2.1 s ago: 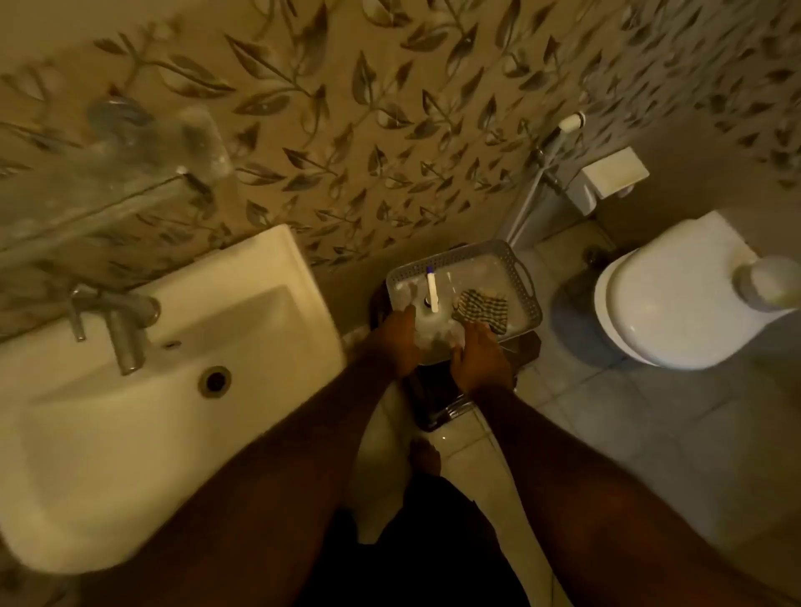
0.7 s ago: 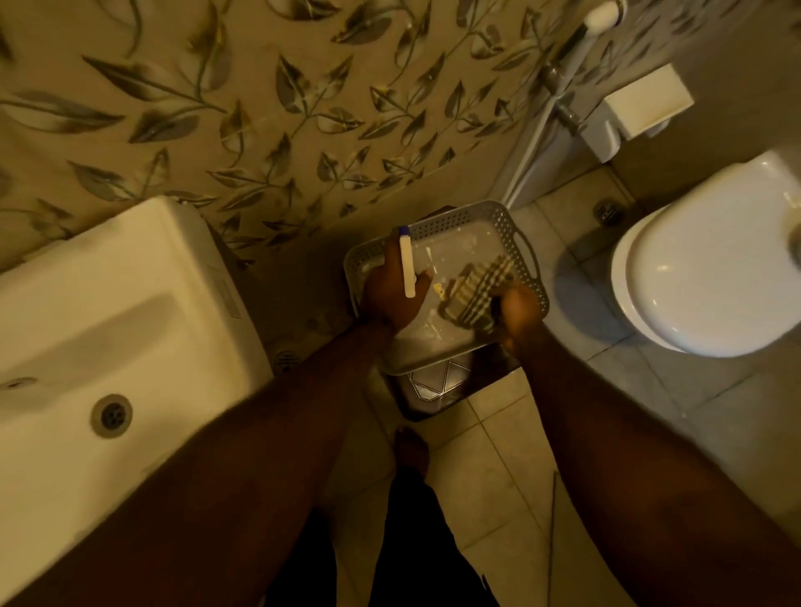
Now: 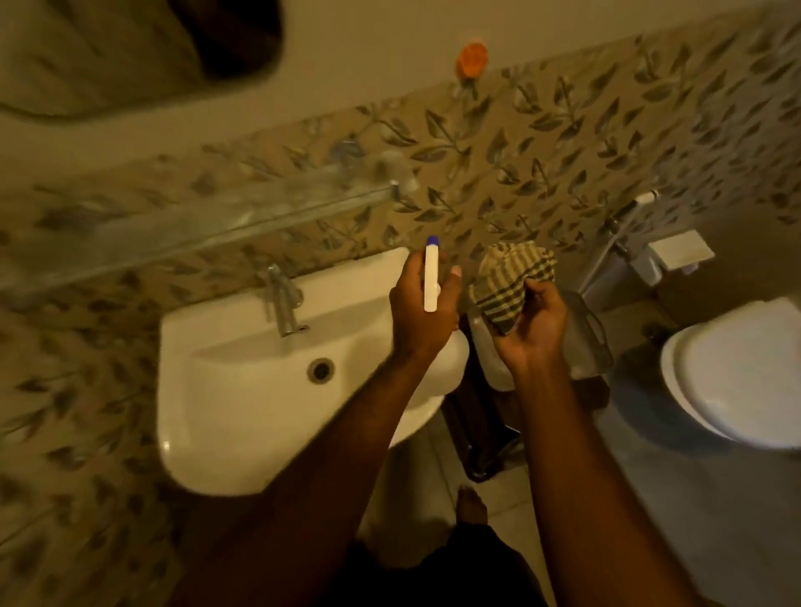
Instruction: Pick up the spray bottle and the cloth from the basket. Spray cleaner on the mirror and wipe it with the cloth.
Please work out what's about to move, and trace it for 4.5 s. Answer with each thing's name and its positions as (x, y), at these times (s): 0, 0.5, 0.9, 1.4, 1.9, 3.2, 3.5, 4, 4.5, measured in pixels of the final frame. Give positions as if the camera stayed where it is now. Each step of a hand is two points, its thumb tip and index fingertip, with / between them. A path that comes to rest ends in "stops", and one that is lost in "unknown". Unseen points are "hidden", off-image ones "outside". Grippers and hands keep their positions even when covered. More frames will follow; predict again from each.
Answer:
white spray bottle with blue nozzle: (441, 344) (209, 377) (61, 297) (66, 288) (179, 275) outside outside outside outside
checkered cloth: (511, 282) (321, 253) (224, 176) (215, 134) (268, 127) outside outside hidden hidden
left hand: (455, 267)/(444, 262) (181, 258)/(190, 260) outside outside (108, 105)/(114, 122) outside outside unknown
right hand: (524, 285)/(511, 265) (319, 253)/(315, 235) (227, 166)/(215, 134) (222, 123)/(208, 93) (278, 114)/(269, 86) outside outside unknown

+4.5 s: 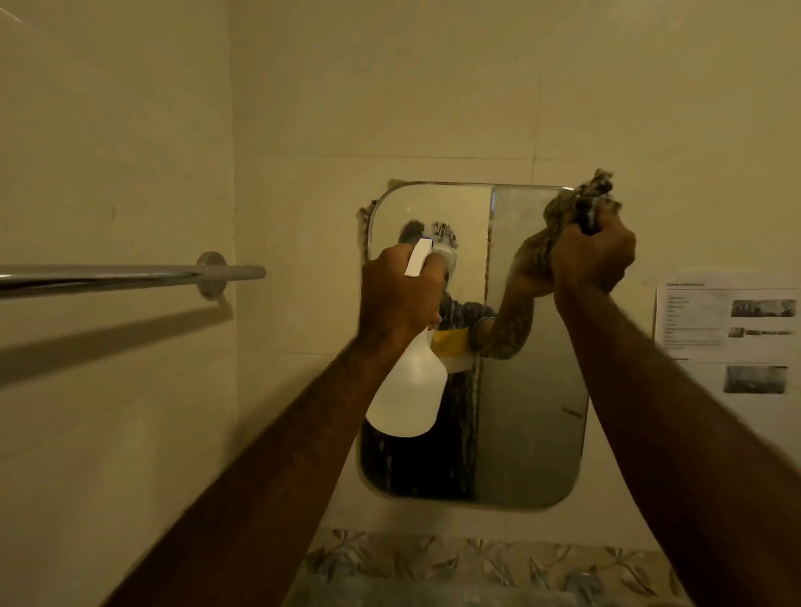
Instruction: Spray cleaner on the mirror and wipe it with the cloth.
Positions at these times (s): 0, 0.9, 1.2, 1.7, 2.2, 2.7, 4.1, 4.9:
white spray bottle with blue nozzle: (416, 360) (333, 365) (337, 371) (377, 373) (418, 386) (452, 409) (314, 435) (393, 457)
checkered cloth: (581, 210) (428, 177) (374, 196) (380, 245) (470, 274) (549, 261) (375, 281) (461, 323)
left hand: (433, 249)/(434, 261) (348, 259)/(349, 269) (351, 266)/(351, 276) (387, 268)/(389, 283) (436, 279)/(436, 294) (474, 295)/(463, 299) (327, 320)/(330, 344) (407, 346)/(404, 355)
right hand: (573, 219)/(588, 201) (415, 201)/(426, 176) (372, 220)/(378, 198) (400, 267)/(380, 253) (499, 285)/(472, 268) (558, 294)/(548, 269) (372, 310)/(376, 284) (441, 350)/(447, 337)

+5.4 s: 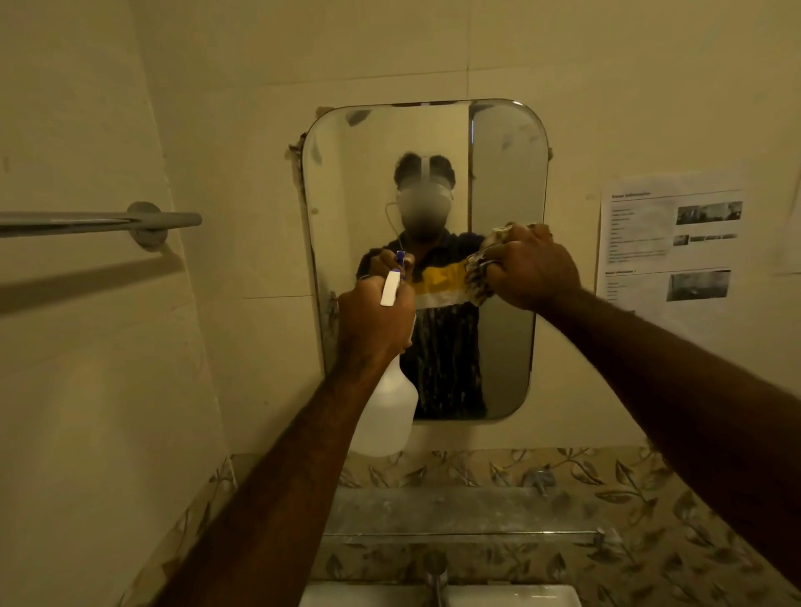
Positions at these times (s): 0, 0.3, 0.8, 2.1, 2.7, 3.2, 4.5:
white spray bottle with blue nozzle: (389, 382) (395, 390) (331, 411) (351, 432) (393, 453) (376, 500) (355, 500)
checkered cloth: (497, 259) (501, 263) (438, 281) (410, 325) (489, 350) (478, 364) (403, 387)
left hand: (401, 278)/(403, 293) (409, 282)/(408, 297) (342, 305)/(341, 318) (363, 335)/(366, 346) (411, 352)/(411, 363) (392, 399)/(393, 411) (364, 403)/(367, 414)
right hand: (487, 263)/(485, 263) (509, 260)/(500, 258) (449, 285)/(453, 277) (389, 380)/(392, 359) (483, 369)/(490, 350) (466, 397)/(487, 377) (384, 447)/(381, 413)

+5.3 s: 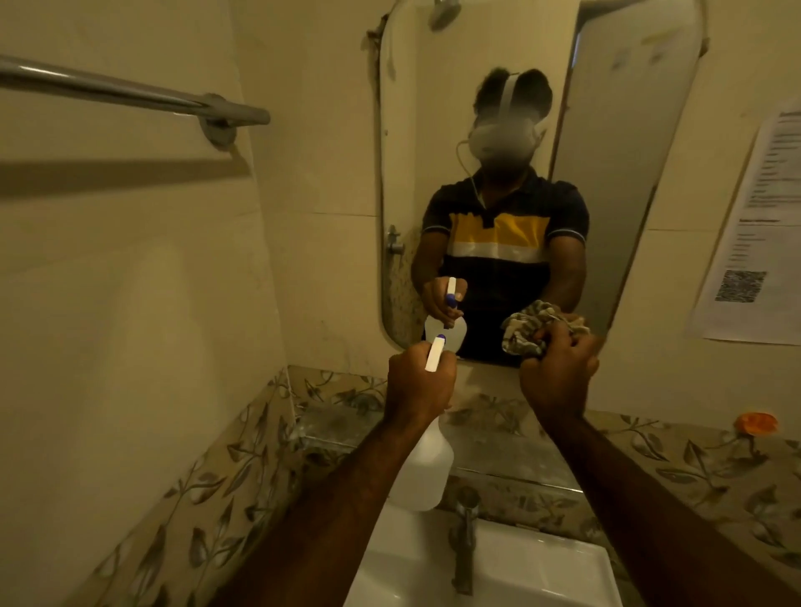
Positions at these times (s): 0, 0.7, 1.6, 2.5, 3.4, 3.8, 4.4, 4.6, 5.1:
white spray bottle with blue nozzle: (427, 444) (328, 398) (340, 299) (403, 239) (484, 287) (476, 346) (424, 373) (417, 381) (424, 415)
checkered cloth: (538, 329) (400, 319) (381, 172) (445, 2) (626, 80) (595, 216) (549, 257) (479, 272) (557, 327)
left hand: (447, 347)/(446, 359) (347, 309)/(347, 322) (357, 193)/(361, 207) (418, 113)/(419, 131) (521, 176)/(512, 180) (513, 245)/(509, 259) (453, 272)/(451, 282) (442, 283)/(442, 292) (452, 321)/(452, 336)
right hand: (539, 366)/(543, 339) (395, 344)/(390, 323) (361, 198)/(374, 182) (446, 62)/outside (602, 125)/(607, 66) (570, 250)/(578, 205) (500, 278)/(536, 240) (450, 318)/(451, 277) (526, 352)/(558, 316)

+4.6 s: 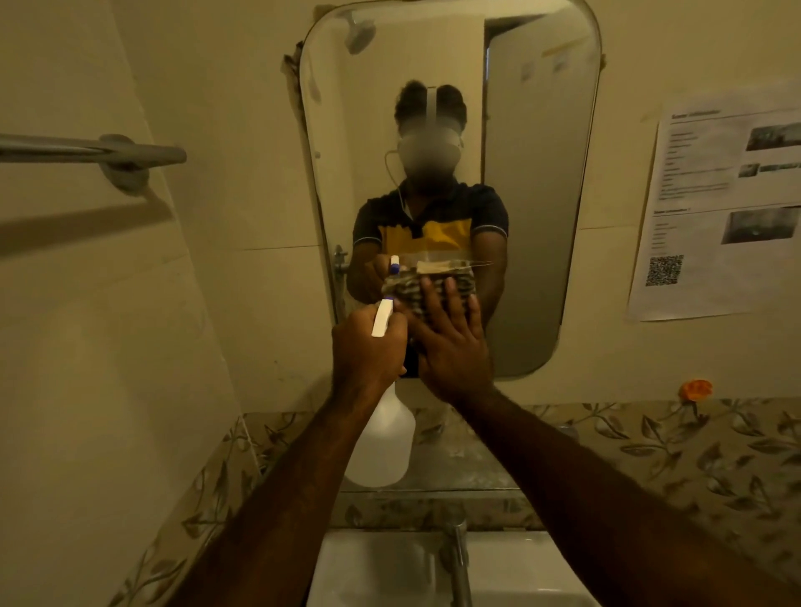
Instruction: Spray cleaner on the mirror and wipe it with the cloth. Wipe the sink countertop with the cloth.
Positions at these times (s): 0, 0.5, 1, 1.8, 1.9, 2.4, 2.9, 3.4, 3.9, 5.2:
white spray bottle with blue nozzle: (387, 413) (399, 447) (350, 415) (341, 428) (338, 423) (305, 347) (351, 322) (384, 453) (371, 520) outside
checkered cloth: (432, 288) (514, 330) (502, 237) (392, 350) (390, 350) (354, 184) (488, 74) (444, 343) (434, 363) (429, 544)
left hand: (397, 307)/(398, 316) (413, 344)/(415, 359) (361, 310)/(362, 320) (348, 324)/(351, 336) (346, 318)/(348, 332) (316, 229)/(317, 252) (361, 194)/(364, 215) (396, 347)/(398, 363) (379, 410)/(383, 427) (335, 576)/(336, 597)
right hand: (410, 338)/(405, 297) (488, 359)/(512, 320) (456, 256)/(492, 218) (398, 398)/(366, 378) (402, 393)/(367, 374) (359, 232)/(333, 185) (452, 135)/(455, 64) (441, 382)/(425, 347) (436, 394)/(428, 360) (418, 556)/(417, 543)

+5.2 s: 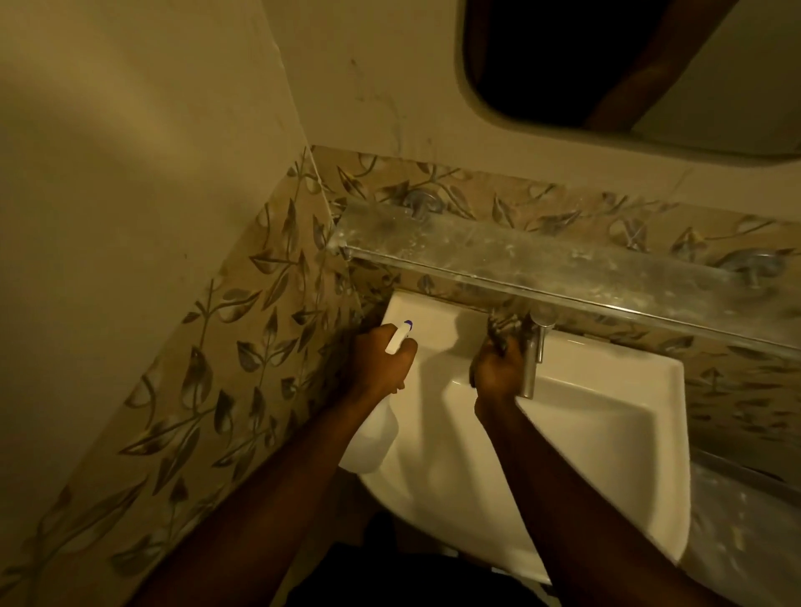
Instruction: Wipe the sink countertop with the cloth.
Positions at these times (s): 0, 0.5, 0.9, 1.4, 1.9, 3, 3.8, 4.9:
white spray bottle with blue nozzle: (377, 418) (359, 400) (332, 400) (319, 446) (305, 513) (342, 591) (459, 584) (577, 474)
checkered cloth: (504, 333) (459, 321) (391, 306) (380, 324) (365, 375) (424, 509) (531, 576) (665, 436)
left hand: (406, 339)/(405, 357) (378, 320)/(377, 329) (351, 323)/(354, 335) (346, 365)/(345, 372) (332, 422)/(335, 436) (382, 498)/(379, 509) (525, 516)/(514, 529) (652, 425)/(646, 430)
right hand: (490, 340)/(491, 328) (443, 335)/(464, 314) (370, 320)/(393, 299) (355, 342)/(377, 317) (336, 404)/(354, 370) (406, 564)/(404, 526) outside/(508, 583) (651, 465)/(659, 426)

